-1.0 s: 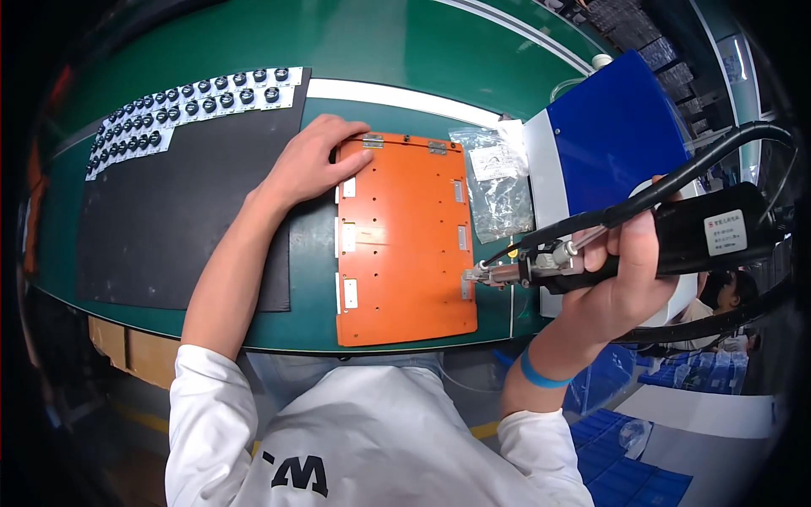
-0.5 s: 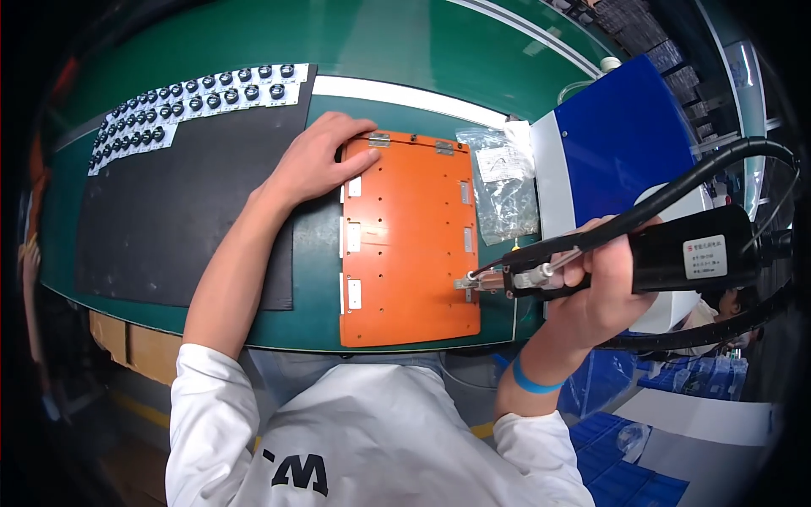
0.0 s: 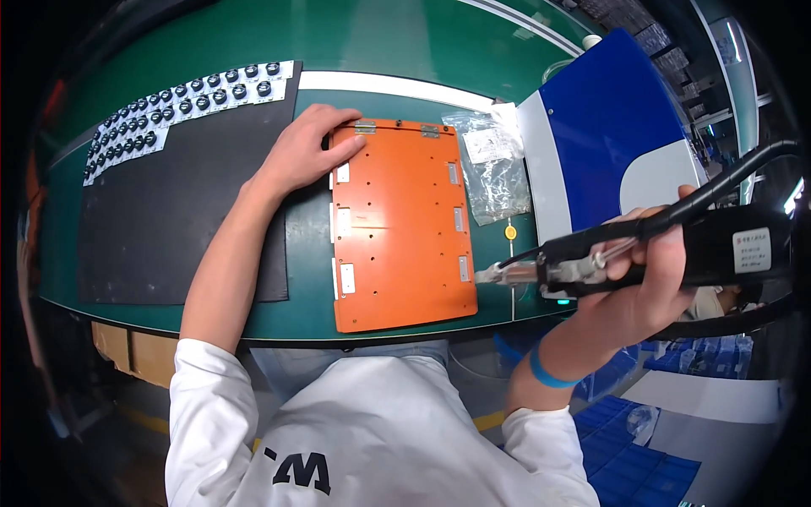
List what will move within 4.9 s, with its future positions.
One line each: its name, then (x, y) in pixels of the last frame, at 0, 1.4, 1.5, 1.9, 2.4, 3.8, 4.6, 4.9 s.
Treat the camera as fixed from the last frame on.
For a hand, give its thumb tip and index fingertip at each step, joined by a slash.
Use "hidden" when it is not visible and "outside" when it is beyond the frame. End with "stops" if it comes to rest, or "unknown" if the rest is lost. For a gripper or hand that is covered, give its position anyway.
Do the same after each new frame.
black electric screwdriver: (659, 257) (603, 261) (536, 246) (518, 226) (481, 221) (631, 159) (455, 124) (477, 103)
left hand: (357, 142)/(353, 118) (371, 141)/(367, 118) stops
right hand: (673, 222)/(667, 176) (648, 249)/(654, 128) (567, 208)/(581, 111) (522, 170)/(552, 106) (483, 154)/(518, 88) (684, 98)/(660, 45) (443, 55)/(443, 54) (473, 27)/(504, 1)

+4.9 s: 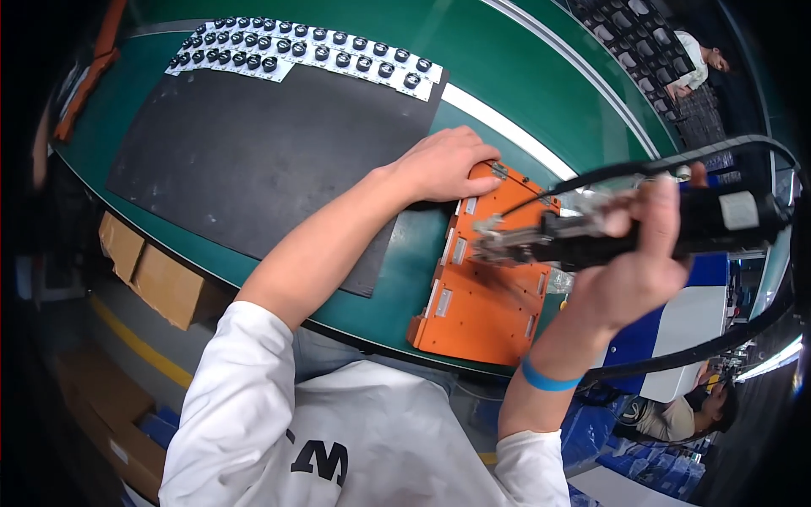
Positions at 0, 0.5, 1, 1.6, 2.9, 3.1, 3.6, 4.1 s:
black electric screwdriver: (640, 228) (633, 221) (626, 205) (629, 176) (700, 209) (652, 180) (625, 159) (671, 156)
left hand: (496, 183)/(492, 158) (497, 184)/(493, 160) (494, 179)/(493, 160) (488, 172)/(489, 159) (493, 163)/(489, 158) (491, 163)/(486, 158) (493, 166)/(486, 163) (487, 161)/(487, 154)
right hand: (672, 185)/(685, 163) (667, 173)/(665, 154) (657, 160)/(665, 142) (649, 130)/(654, 113) (729, 166)/(724, 147) (683, 133)/(686, 115) (639, 113)/(646, 101) (690, 111)/(697, 106)

